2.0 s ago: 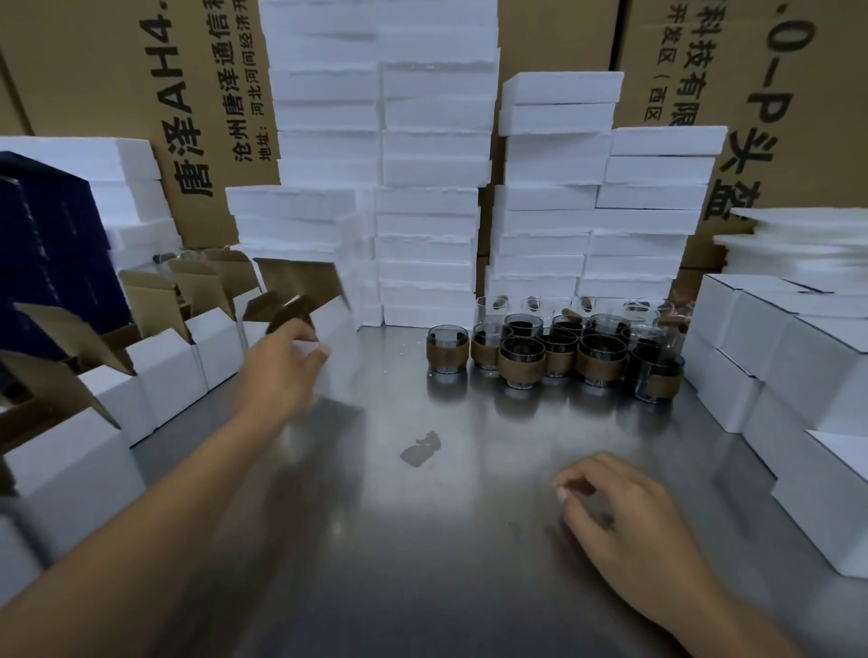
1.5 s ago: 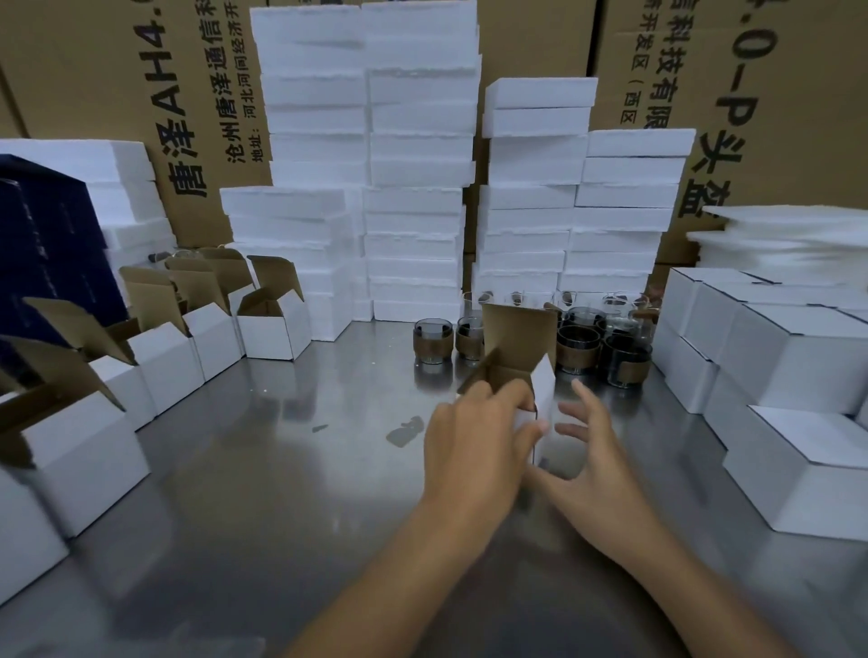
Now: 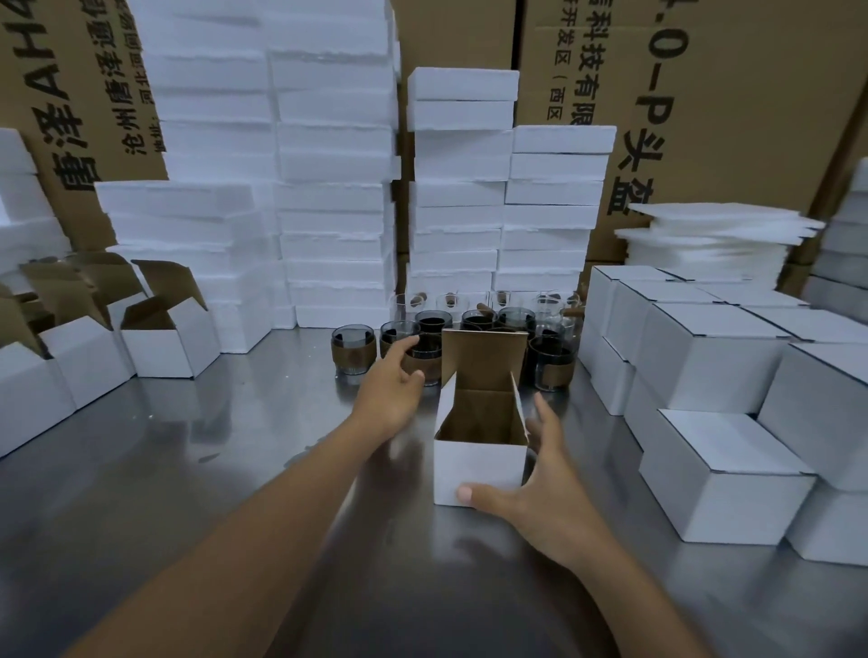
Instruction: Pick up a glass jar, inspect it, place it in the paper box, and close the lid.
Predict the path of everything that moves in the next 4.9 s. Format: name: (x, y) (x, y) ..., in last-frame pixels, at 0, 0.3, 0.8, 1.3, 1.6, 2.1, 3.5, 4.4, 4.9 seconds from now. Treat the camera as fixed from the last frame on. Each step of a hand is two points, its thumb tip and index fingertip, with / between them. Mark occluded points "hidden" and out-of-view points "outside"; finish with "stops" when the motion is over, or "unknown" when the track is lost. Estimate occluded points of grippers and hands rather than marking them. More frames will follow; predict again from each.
white paper box: (480, 441) (482, 440) (470, 456) (451, 515) stops
glass jar with brown sleeve: (425, 362) (421, 366) (357, 424) (387, 460) (396, 463) (415, 480) (438, 465) (450, 473) (445, 470)
left hand: (416, 366)/(416, 333) (425, 377)/(419, 357) (385, 423)/(352, 414) (390, 460)/(378, 413) (395, 461)/(389, 413) (418, 472)/(423, 432) (393, 438)/(429, 436) (428, 489)/(431, 411) (417, 471)/(422, 414)
right hand: (453, 492)/(531, 383) (453, 489)/(527, 385) (451, 492)/(528, 391) (450, 493)/(555, 385) (475, 449)/(494, 420) (423, 486)/(423, 443) (423, 490)/(447, 437) (409, 509)/(452, 422) (398, 514)/(441, 437)

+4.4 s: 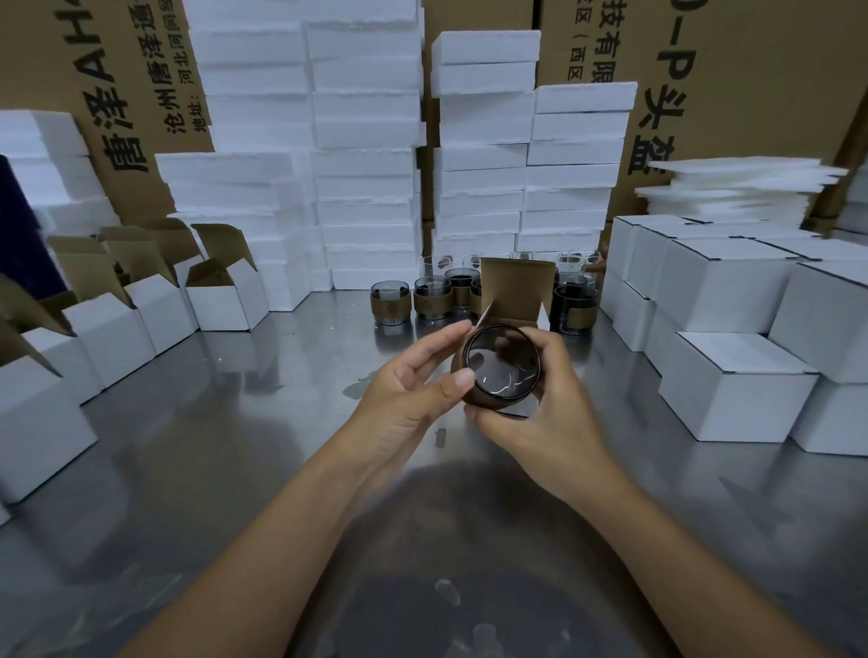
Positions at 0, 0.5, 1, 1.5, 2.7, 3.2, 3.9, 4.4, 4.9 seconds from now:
white paper box: (513, 346) (513, 346) (513, 346) (513, 346) (513, 346) (518, 385) (533, 402) stops
glass jar with brown sleeve: (498, 366) (494, 363) (500, 350) (495, 363) (540, 336) (536, 332) (539, 337) (518, 373) (515, 378)
left hand: (482, 374)/(477, 324) (471, 363)/(470, 327) (468, 358)/(469, 324) (483, 360)/(472, 328) (499, 385)/(491, 341) (488, 374)/(486, 357) (504, 386)/(487, 388) (507, 385)/(479, 387) (476, 342)/(476, 310)
right hand: (462, 403)/(495, 332) (453, 406)/(487, 342) (508, 352)/(483, 340) (509, 337)/(465, 359) (492, 351)/(534, 309) (488, 351)/(524, 304) (497, 359)/(550, 285) (500, 370)/(504, 377) (560, 325)/(562, 297)

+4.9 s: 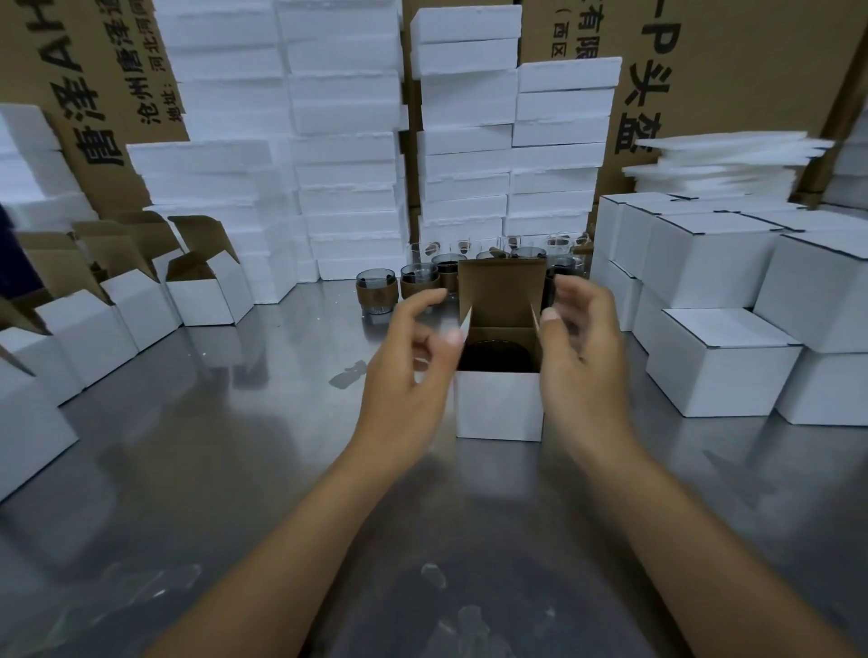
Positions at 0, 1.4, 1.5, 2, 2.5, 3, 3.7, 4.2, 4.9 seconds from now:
white paper box: (500, 377) (489, 390) (490, 390) (490, 389) (487, 386) (516, 384) (732, 281) (723, 283) (723, 294)
left hand: (458, 325)/(456, 292) (475, 350)/(466, 336) (471, 357)/(463, 335) (450, 350)/(464, 344) (453, 349)/(442, 325) (422, 346)/(423, 335) (423, 357)/(428, 345) (425, 357)/(432, 348) (413, 360)/(420, 353)
right hand: (543, 305)/(544, 276) (485, 341)/(489, 332) (485, 347)/(487, 331) (510, 336)/(492, 311) (465, 370)/(486, 342) (490, 391)/(530, 318) (713, 274)/(779, 214) (718, 276)/(781, 238) (520, 413)/(515, 420)

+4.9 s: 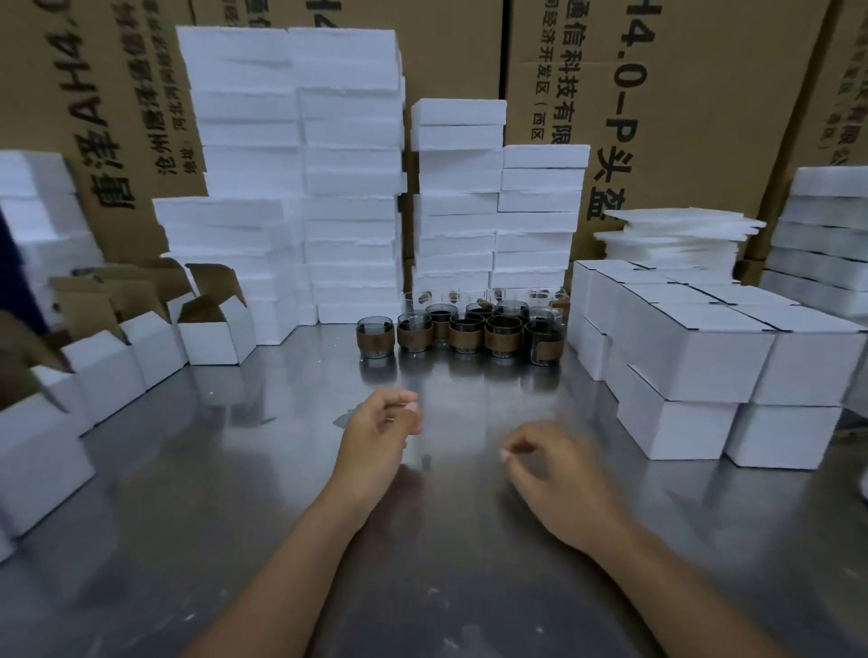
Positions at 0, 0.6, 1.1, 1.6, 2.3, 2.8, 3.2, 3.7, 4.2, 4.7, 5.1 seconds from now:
white paper box: (217, 326) (217, 326) (217, 326) (279, 340) (443, 377) (475, 395) (475, 381) stops
glass jar with brown sleeve: (376, 338) (376, 338) (376, 338) (376, 338) (376, 338) (376, 338) (376, 338) (373, 336) (367, 356) (398, 363) (472, 420)
left hand: (413, 403)/(419, 397) (334, 384)/(339, 373) unknown

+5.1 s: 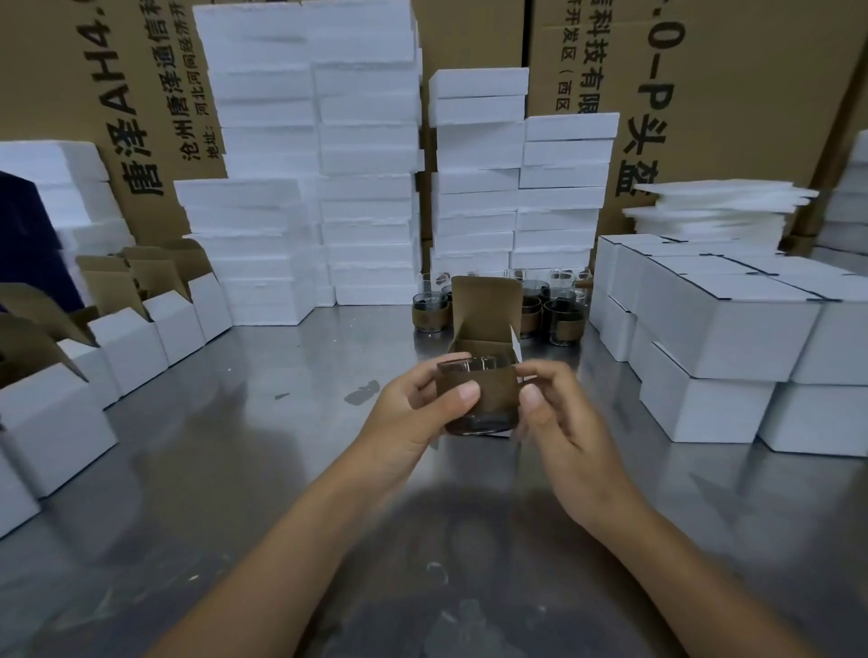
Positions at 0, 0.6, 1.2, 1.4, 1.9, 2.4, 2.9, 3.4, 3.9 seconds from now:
glass jar with brown sleeve: (480, 395) (503, 384) (509, 380) (509, 382) (503, 391) (501, 386) (503, 387) (511, 390) (510, 400)
left hand: (477, 386)/(471, 357) (468, 383)/(478, 362) (472, 388)/(476, 372) (472, 380)/(491, 374) (464, 369)/(497, 364) (480, 383)/(490, 345) (485, 399)/(490, 344) (479, 386)/(494, 359) (485, 390)/(497, 391)
right hand: (516, 388)/(507, 373) (524, 385)/(494, 381) (521, 377)/(509, 366) (514, 400)/(518, 354) (474, 427)/(513, 361) (477, 437)/(511, 352) (484, 435)/(513, 352) (491, 399)/(518, 353) (523, 380)/(505, 377)

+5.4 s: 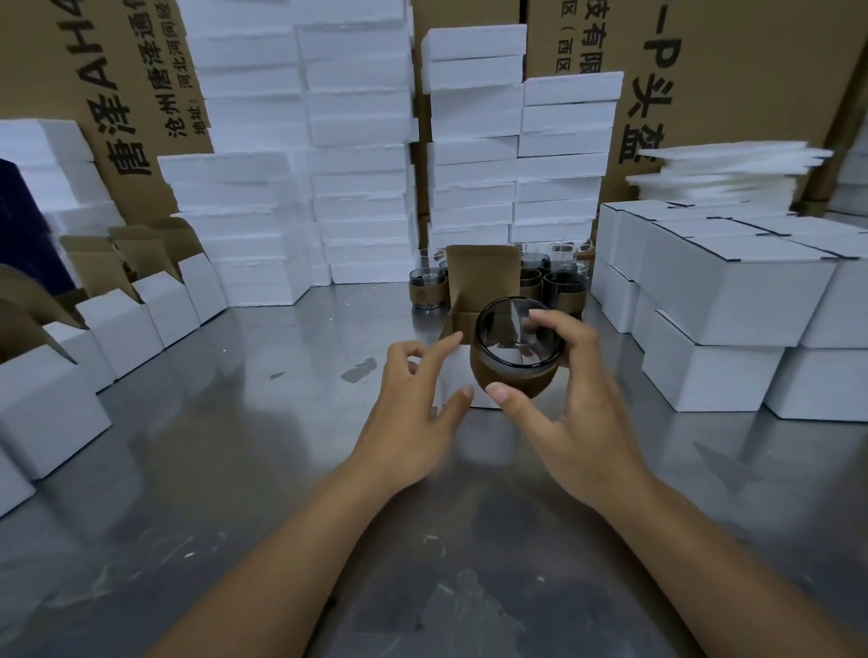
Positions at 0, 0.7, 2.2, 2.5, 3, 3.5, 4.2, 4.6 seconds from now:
white paper box: (475, 339) (529, 393) (523, 388) (521, 389) (518, 397) (515, 399) stops
glass jar with brown sleeve: (517, 347) (534, 332) (519, 371) (519, 371) (519, 371) hidden hidden hidden
left hand: (473, 380)/(463, 328) (502, 392)/(496, 385) (506, 380)/(506, 327) (490, 369)/(511, 353) (481, 362)/(504, 361) (458, 333)/(487, 343) (479, 355)/(478, 360) (476, 355)/(476, 359)
right hand: (491, 385)/(527, 305) (518, 357)/(554, 292) (567, 328)/(550, 302) (543, 344)/(554, 313) (536, 356)/(540, 327) (536, 340)/(516, 343) (517, 364)/(515, 348) (516, 373)/(519, 357)

